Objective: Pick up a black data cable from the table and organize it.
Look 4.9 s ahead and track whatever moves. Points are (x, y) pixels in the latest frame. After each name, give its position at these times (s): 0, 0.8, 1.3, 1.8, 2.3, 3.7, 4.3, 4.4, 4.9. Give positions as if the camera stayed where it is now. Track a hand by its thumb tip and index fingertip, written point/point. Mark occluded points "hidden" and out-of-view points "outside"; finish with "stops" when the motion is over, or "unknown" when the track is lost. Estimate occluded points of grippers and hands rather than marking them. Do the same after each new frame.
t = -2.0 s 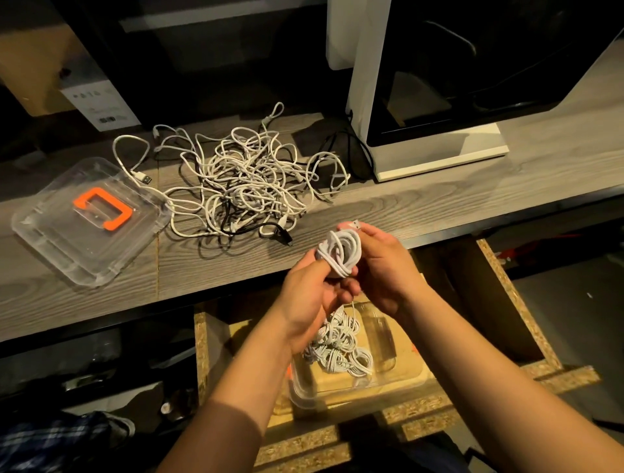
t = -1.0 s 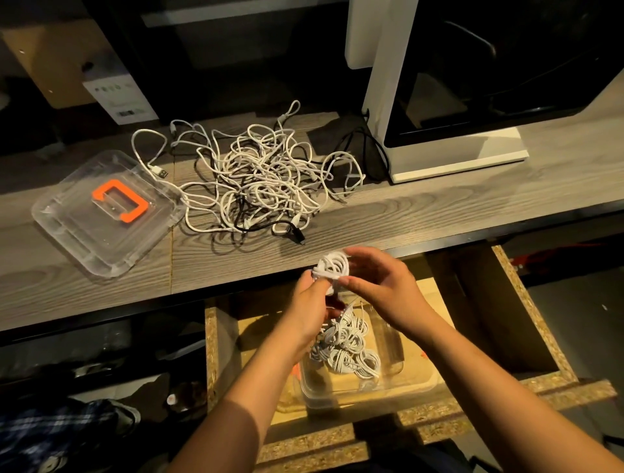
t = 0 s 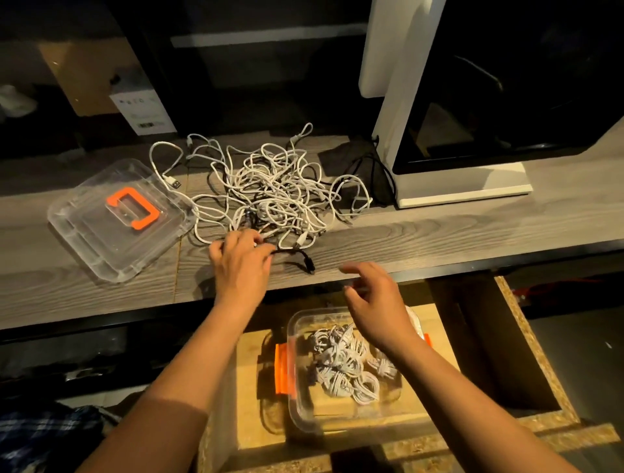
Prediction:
black data cable: (285, 252) (341, 255) (353, 227) (350, 240) (333, 275) (369, 207) (360, 187) (357, 169) (355, 222)
left hand: (269, 257)/(272, 246) (306, 245)/(317, 222) (318, 243)/(317, 221) (315, 248)/(316, 230) (312, 243)/(314, 230) (308, 218)/(303, 200) (318, 211)/(324, 199) (321, 202)/(330, 190) (338, 227)/(335, 210)
right hand: (344, 282)/(336, 261) (373, 229)/(371, 243) (354, 248)/(348, 262) (332, 270)/(337, 273) (319, 311)/(331, 314) (363, 224)/(348, 229) (344, 208)/(343, 217) (344, 204)/(341, 208) (348, 244)/(353, 241)

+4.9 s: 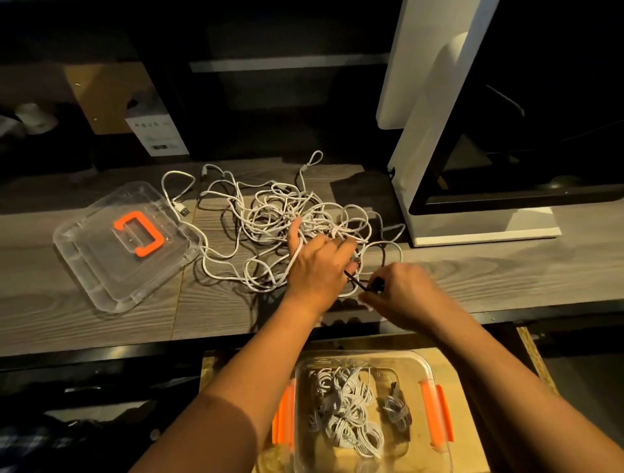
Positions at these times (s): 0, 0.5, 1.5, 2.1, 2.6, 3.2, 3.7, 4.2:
black data cable: (369, 285) (388, 284) (420, 285) (393, 270) (399, 275) (371, 283) (342, 312) (388, 283)
left hand: (349, 269)/(346, 251) (332, 249)/(330, 252) (317, 266)/(334, 252) (336, 272)/(354, 242) (320, 278)/(346, 248) (331, 246)/(355, 230) (312, 227)/(317, 229) (360, 297)/(333, 292)
right hand: (359, 291)/(365, 286) (378, 252)/(377, 261) (414, 263)/(416, 273) (407, 277)/(405, 285) (419, 287)/(410, 283) (369, 303)/(367, 303) (326, 334)/(318, 321) (406, 283)/(418, 288)

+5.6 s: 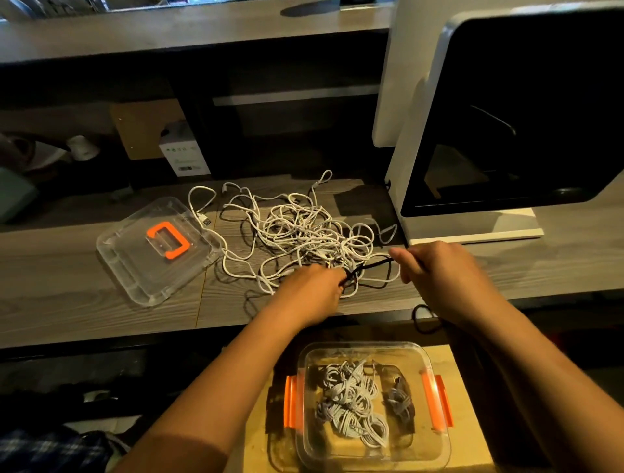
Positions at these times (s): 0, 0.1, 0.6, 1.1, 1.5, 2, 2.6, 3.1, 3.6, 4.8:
black data cable: (371, 265) (373, 266) (414, 431) (442, 384) (418, 364) (346, 328) (384, 275) (349, 341) (370, 308) (402, 298)
left hand: (346, 287)/(342, 277) (357, 295)/(365, 287) (359, 242)/(358, 251) (385, 302)/(360, 288) (375, 288)/(388, 265) (323, 223)/(330, 238) (336, 300)/(339, 280) (355, 240)/(365, 240) (376, 263)/(392, 278) (398, 274)/(396, 291)
right hand: (385, 246)/(397, 276) (390, 239)/(399, 273) (342, 311)/(332, 327) (380, 298)/(384, 300) (387, 273)/(384, 284) (337, 325)/(326, 331) (395, 266)/(388, 265) (336, 319)/(333, 313) (345, 314)/(346, 284) (367, 292)/(362, 285)

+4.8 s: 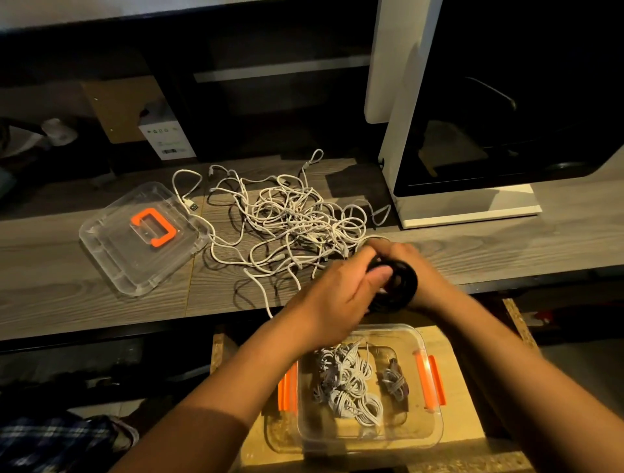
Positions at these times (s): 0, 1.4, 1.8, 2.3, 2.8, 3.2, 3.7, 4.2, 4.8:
black data cable: (392, 283) (364, 272) (292, 237) (352, 293) (351, 287) (334, 264) (349, 266) (347, 258) (341, 278)
left hand: (387, 258)/(385, 276) (355, 261)/(369, 265) (285, 234)/(291, 238) (343, 287)/(351, 276) (342, 283)/(350, 283) (332, 266)/(344, 256) (332, 271)/(333, 258) (337, 264)/(341, 263) (337, 277)/(340, 294)
right hand: (357, 277)/(352, 269) (351, 277)/(345, 265) (331, 312)/(307, 266) (345, 239)/(345, 262) (340, 241)/(338, 249) (348, 264)/(346, 273) (370, 266)/(366, 259) (363, 264)/(366, 239) (336, 286)/(339, 289)

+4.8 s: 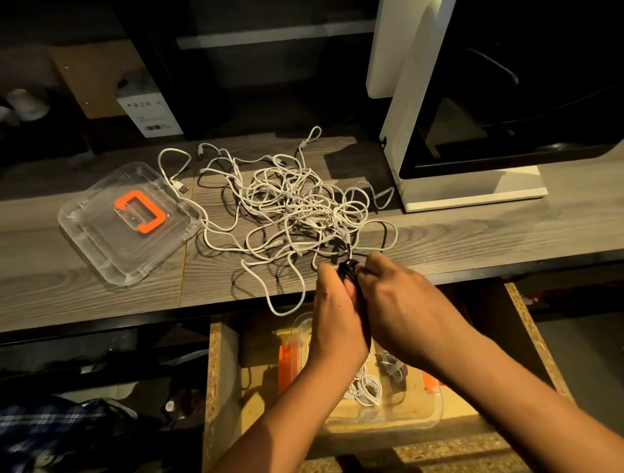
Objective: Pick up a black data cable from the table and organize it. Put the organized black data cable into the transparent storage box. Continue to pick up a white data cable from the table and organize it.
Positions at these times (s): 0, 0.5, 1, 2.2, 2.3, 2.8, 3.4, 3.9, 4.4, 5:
black data cable: (350, 271) (338, 278) (342, 280) (350, 279) (344, 277) (345, 285) (354, 346) (376, 351) stops
loose white data cable: hidden hidden hidden hidden hidden hidden hidden hidden (318, 287) (392, 265)
left hand: (342, 268)/(347, 286) (338, 281)/(333, 286) (336, 280)/(339, 281) (342, 279)/(344, 283) (336, 279)/(338, 281) (332, 283)/(339, 286) (339, 346)/(338, 338) (309, 327)/(297, 302) (298, 295)/(312, 236) (340, 255)/(349, 239)
right hand: (344, 278)/(346, 281) (345, 299)/(334, 276) (357, 285)/(344, 275) (346, 292)/(352, 293) (341, 293)/(350, 290) (336, 304)/(351, 278) (372, 347)/(366, 344) (353, 292)/(349, 299) (322, 281)/(327, 285) (379, 256)/(397, 222)

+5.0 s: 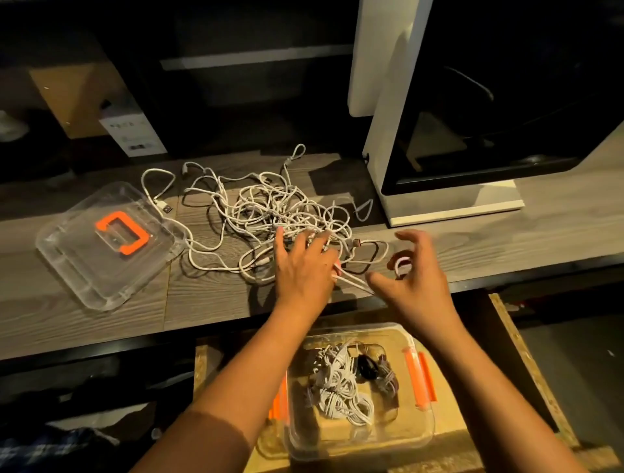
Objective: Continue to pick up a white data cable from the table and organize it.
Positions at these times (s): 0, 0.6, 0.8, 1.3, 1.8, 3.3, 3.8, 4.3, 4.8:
loose white data cable: (375, 283) (349, 259) (357, 261) (366, 254) (354, 262) (368, 255) (353, 262) (357, 253) (353, 255)
left hand: (326, 272)/(334, 256) (340, 278)/(344, 255) (323, 256)/(323, 246) (316, 260)/(327, 251) (315, 245)/(316, 229) (311, 236)/(313, 214) (329, 258)/(332, 246) (334, 259)/(338, 225) (303, 229)/(307, 224)
right hand: (362, 274)/(379, 240) (349, 260)/(349, 272) (354, 266)/(335, 263) (340, 287)/(350, 284) (350, 249)/(339, 247) (365, 235)/(351, 243) (342, 262)/(352, 259) (340, 245)/(340, 249) (341, 257)/(336, 274)

